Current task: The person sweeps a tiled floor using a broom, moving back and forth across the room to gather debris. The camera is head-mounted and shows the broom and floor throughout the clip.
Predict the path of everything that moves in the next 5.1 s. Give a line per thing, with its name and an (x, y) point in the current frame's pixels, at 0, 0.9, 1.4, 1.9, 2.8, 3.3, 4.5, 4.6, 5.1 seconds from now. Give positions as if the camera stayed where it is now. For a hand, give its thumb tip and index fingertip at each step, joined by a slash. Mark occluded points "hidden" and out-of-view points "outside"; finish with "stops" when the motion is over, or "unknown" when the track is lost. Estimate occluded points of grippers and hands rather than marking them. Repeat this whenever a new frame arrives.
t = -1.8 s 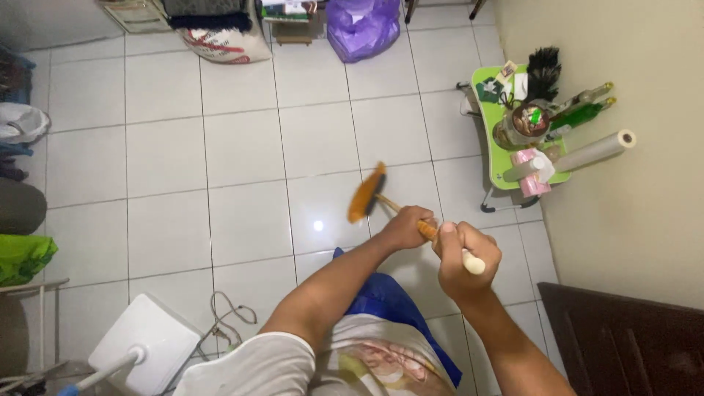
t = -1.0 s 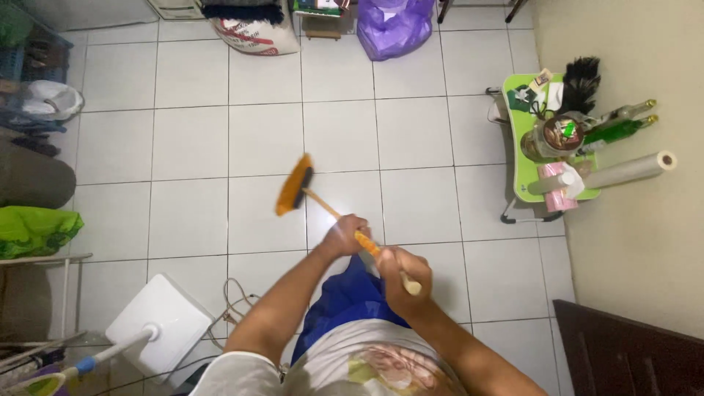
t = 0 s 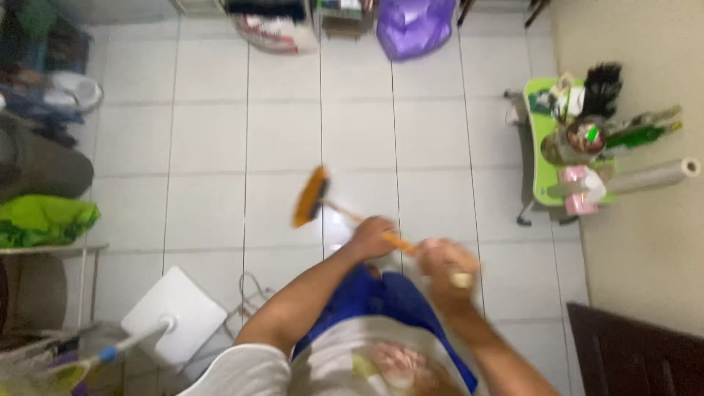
orange broom with long handle: (353, 218) (287, 209) (346, 187) (229, 223) (269, 203) (299, 192) (296, 161) (303, 147) (251, 153)
left hand: (393, 249)/(388, 241) (329, 228)/(324, 224) (396, 216)/(387, 211) (285, 235)/(280, 232) (328, 222)/(326, 219) (350, 219)/(347, 213) (338, 188)/(334, 184) (348, 186)/(344, 180) (300, 182)/(298, 180)
right hand: (426, 241)/(428, 277) (354, 218)/(361, 243) (416, 207)/(429, 252) (288, 227)/(297, 245) (348, 208)/(357, 240) (346, 197)/(348, 237) (334, 160)/(331, 193) (334, 153)/(334, 193) (319, 156)/(319, 182)

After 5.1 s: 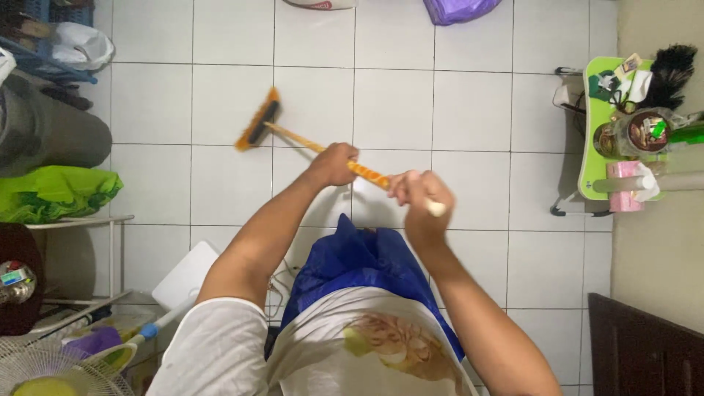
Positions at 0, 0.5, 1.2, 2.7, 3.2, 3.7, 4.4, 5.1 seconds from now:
orange broom with long handle: (316, 147) (447, 180) (338, 95) (428, 191) (373, 186) (374, 178) (380, 198) (212, 192)
left hand: (356, 173)/(353, 170) (481, 220)/(472, 211) (375, 126)/(368, 118) (487, 230)/(463, 230) (419, 207)/(412, 212) (433, 203)/(422, 212) (427, 218)/(412, 227) (268, 205)/(267, 206)
right hand: (416, 173)/(414, 204) (503, 199)/(490, 243) (397, 134)/(391, 163) (642, 295)/(616, 320) (459, 226)/(451, 259) (499, 272)/(500, 290) (424, 235)/(425, 281) (284, 204)/(282, 218)

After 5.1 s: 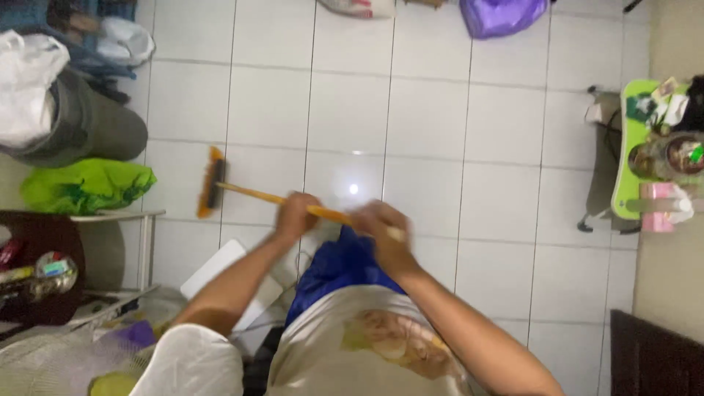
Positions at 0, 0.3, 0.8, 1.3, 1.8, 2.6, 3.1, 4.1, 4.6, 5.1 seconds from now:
orange broom with long handle: (275, 199) (299, 196) (417, 229) (367, 233) (368, 226) (450, 233) (270, 193) (281, 191) (223, 186) (320, 168)
left hand: (318, 212)/(316, 213) (346, 208)/(341, 209) (469, 244)/(451, 253) (415, 239)/(402, 245) (429, 254)/(419, 248) (496, 239)/(464, 256) (334, 200)/(332, 205) (361, 213)/(343, 221) (288, 199)/(285, 204) (388, 180)/(374, 197)
right hand: (363, 218)/(361, 232) (371, 221)/(371, 232) (553, 317)/(555, 361) (453, 282)/(453, 317) (530, 313)/(544, 329) (512, 277)/(516, 333) (375, 239)/(380, 269) (351, 256)/(357, 290) (277, 215)/(276, 224) (363, 184)/(362, 237)

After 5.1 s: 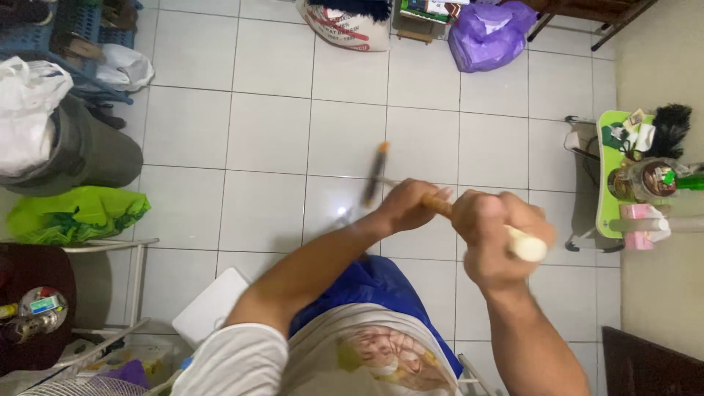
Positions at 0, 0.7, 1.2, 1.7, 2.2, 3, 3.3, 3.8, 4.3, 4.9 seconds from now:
orange broom with long handle: (394, 184) (319, 153) (287, 140) (451, 152) (308, 127) (341, 184) (290, 190) (443, 171) (372, 175) (548, 220)
left hand: (440, 197)/(426, 213) (369, 172)/(357, 189) (337, 160)/(330, 173) (480, 184)/(465, 195) (348, 151)/(344, 157) (391, 210)/(386, 215) (334, 217)/(329, 220) (479, 199)/(449, 215) (414, 202)/(397, 211) (544, 255)/(519, 254)
right hand: (483, 192)/(475, 241) (397, 180)/(400, 212) (381, 154)/(380, 186) (480, 159)/(486, 203) (380, 146)/(382, 165) (473, 198)/(466, 224) (367, 215)/(358, 230) (456, 200)/(454, 237) (472, 210)/(466, 249) (596, 253)/(588, 294)

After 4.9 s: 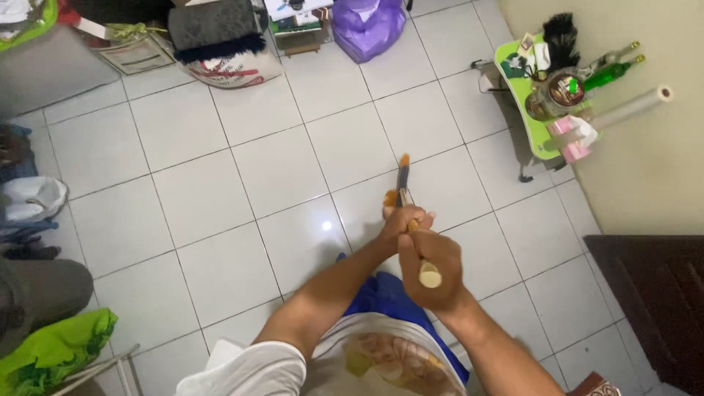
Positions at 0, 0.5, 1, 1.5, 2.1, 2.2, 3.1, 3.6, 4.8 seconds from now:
orange broom with long handle: (404, 204) (314, 196) (437, 218) (327, 150) (452, 193) (446, 195) (473, 207) (410, 147) (387, 103)
left hand: (435, 226)/(418, 233) (359, 218)/(360, 224) (470, 243)/(458, 250) (359, 177)/(356, 174) (484, 223)/(477, 224) (495, 228)/(480, 235) (499, 240)/(489, 239) (444, 182)/(441, 176) (413, 142)/(406, 146)
right hand: (408, 234)/(417, 271) (419, 224)/(415, 252) (486, 241)/(482, 279) (411, 184)/(407, 204) (515, 221)/(502, 246) (555, 239)/(543, 269) (539, 235)/(540, 265) (540, 191)/(517, 204) (463, 131)/(448, 142)

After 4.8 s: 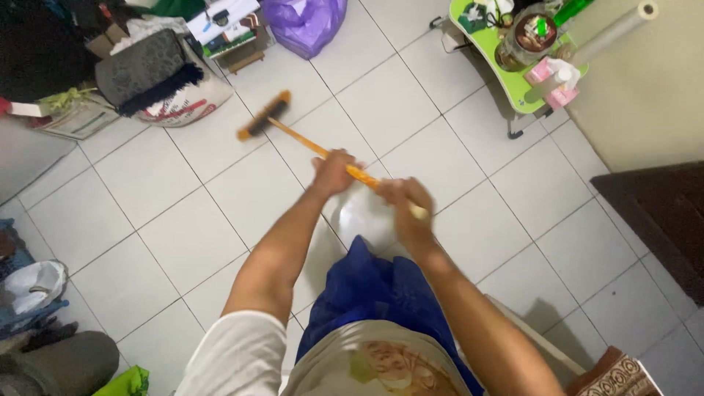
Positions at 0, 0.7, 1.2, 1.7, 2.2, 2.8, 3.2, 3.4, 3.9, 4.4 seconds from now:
orange broom with long handle: (318, 151) (459, 221) (411, 193) (381, 175) (449, 207) (365, 219) (385, 210) (310, 247) (280, 238) (268, 286)
left hand: (365, 169)/(359, 173) (504, 245)/(489, 249) (471, 211)/(452, 221) (423, 191)/(419, 196) (523, 220)/(500, 232) (421, 220)/(419, 228) (457, 202)/(446, 223) (380, 231)/(378, 227) (338, 220)/(333, 228) (346, 245)/(343, 260)
right hand: (400, 186)/(388, 197) (528, 246)/(528, 281) (538, 263)/(544, 286) (471, 213)/(468, 229) (609, 256)/(642, 282) (461, 226)/(466, 258) (512, 246)/(528, 276) (458, 242)/(473, 268) (305, 265)/(329, 291) (354, 284)/(380, 307)

